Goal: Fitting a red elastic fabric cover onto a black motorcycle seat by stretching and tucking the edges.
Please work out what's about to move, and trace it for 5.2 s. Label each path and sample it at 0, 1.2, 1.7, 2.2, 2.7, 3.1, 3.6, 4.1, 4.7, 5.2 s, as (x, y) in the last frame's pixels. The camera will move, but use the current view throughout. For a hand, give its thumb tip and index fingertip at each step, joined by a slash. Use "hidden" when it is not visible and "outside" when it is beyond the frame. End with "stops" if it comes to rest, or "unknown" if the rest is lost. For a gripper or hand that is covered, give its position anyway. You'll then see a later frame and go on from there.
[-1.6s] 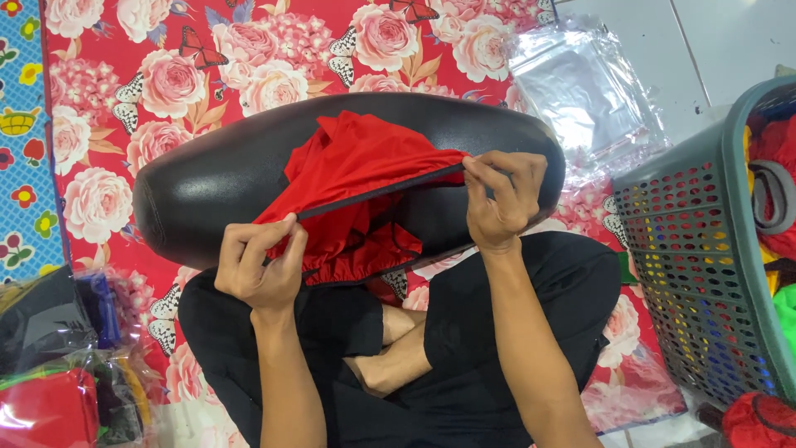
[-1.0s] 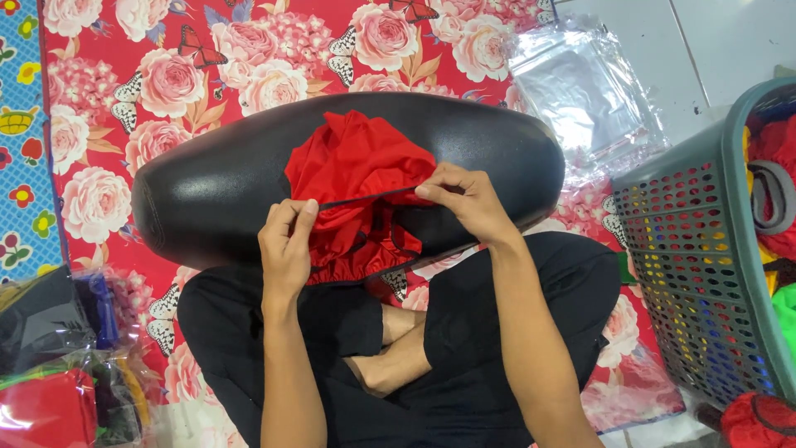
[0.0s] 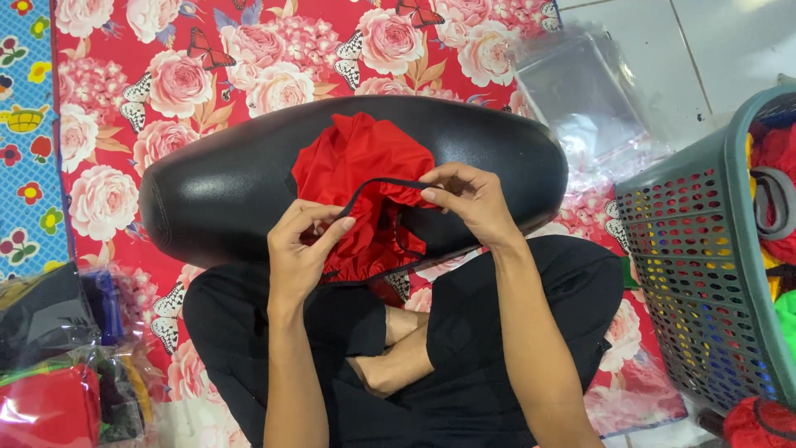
left hand: (355, 218)/(346, 211) (339, 213)/(348, 212) (321, 217)/(327, 216) (295, 210)/(303, 212) (270, 211)/(281, 212) (325, 208)/(323, 206) (314, 209)/(319, 233) (303, 203)/(310, 230) (315, 227)/(317, 226) (331, 213)/(335, 220)
right hand: (422, 195)/(423, 179) (394, 204)/(394, 211) (421, 181)/(414, 179) (434, 181)/(424, 188) (464, 171)/(465, 173) (440, 177)/(436, 180) (411, 190)/(408, 198) (438, 173)/(437, 187) (411, 196)/(407, 206) (369, 226)/(387, 219)

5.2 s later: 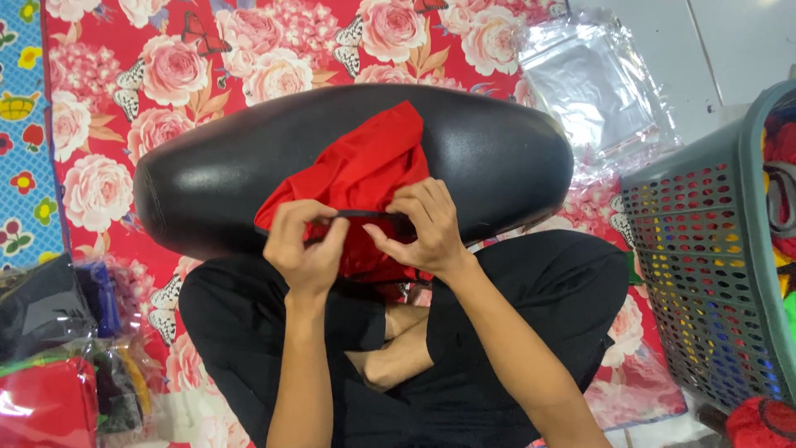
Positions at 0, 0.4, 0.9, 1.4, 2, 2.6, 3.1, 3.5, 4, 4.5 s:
red fabric seat cover with black elastic trim: (362, 190) (361, 194) (375, 195) (392, 197) (387, 198) (378, 204) (384, 202) stops
left hand: (330, 205)/(334, 213) (299, 205)/(297, 210) (286, 205)/(298, 212) (352, 207)/(348, 200) (331, 200)/(337, 223) (298, 195)/(302, 217) (329, 203)/(331, 210) (290, 205)/(312, 193) (341, 206)/(351, 217) (301, 205)/(313, 214)
right hand: (369, 219)/(388, 213) (384, 214)/(376, 206) (459, 156)/(452, 166) (435, 169)/(432, 161) (404, 191)/(421, 211) (421, 157)/(421, 193) (407, 194)/(426, 211) (441, 170)/(438, 166) (423, 181)/(421, 196) (460, 152)/(459, 166)

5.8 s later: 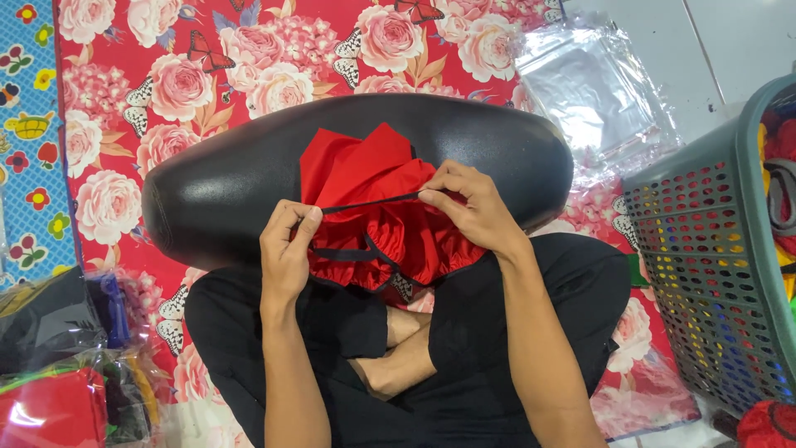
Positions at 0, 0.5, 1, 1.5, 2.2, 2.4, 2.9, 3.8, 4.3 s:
left hand: (315, 207)/(324, 224) (295, 205)/(307, 223) (331, 211)/(334, 204) (377, 224)/(367, 216) (317, 216)/(319, 225) (298, 217)/(301, 224) (337, 210)/(338, 209) (301, 205)/(313, 223) (342, 216)/(348, 212)
right hand: (422, 191)/(415, 193) (448, 169)/(442, 181) (429, 172)/(428, 173) (398, 204)/(404, 212) (439, 173)/(442, 182) (461, 163)/(463, 166) (413, 185)/(414, 184) (442, 172)/(439, 191) (410, 187)/(410, 184)

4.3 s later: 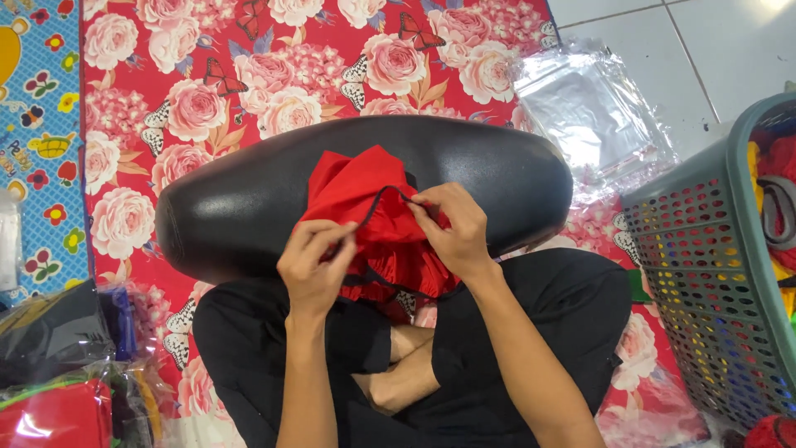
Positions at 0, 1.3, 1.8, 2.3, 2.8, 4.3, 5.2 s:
left hand: (348, 229)/(354, 225) (320, 229)/(318, 227) (343, 225)/(342, 221) (301, 217)/(310, 234) (315, 235)/(334, 237) (293, 227)/(298, 232) (317, 222)/(323, 251)
right hand: (412, 202)/(413, 199) (468, 169)/(465, 180) (421, 202)/(420, 199) (431, 199)/(429, 219) (435, 199)/(433, 209) (470, 174)/(463, 165) (426, 202)/(422, 215)

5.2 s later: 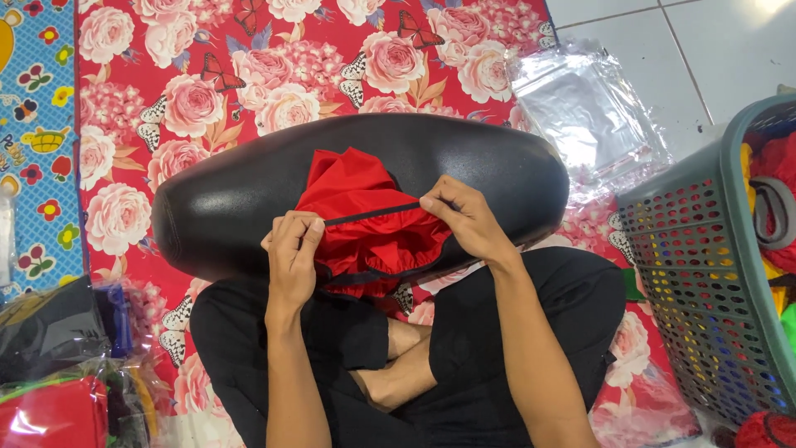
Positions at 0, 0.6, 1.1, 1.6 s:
red fabric seat cover with black elastic trim: (368, 220) (356, 222) (348, 223) (340, 219)
left hand: (316, 219)/(322, 248) (345, 237)/(344, 235) (285, 230)/(295, 225) (370, 232)/(370, 239)
right hand: (425, 200)/(421, 213) (411, 202)/(405, 202) (403, 205)/(398, 209) (399, 221)/(401, 226)

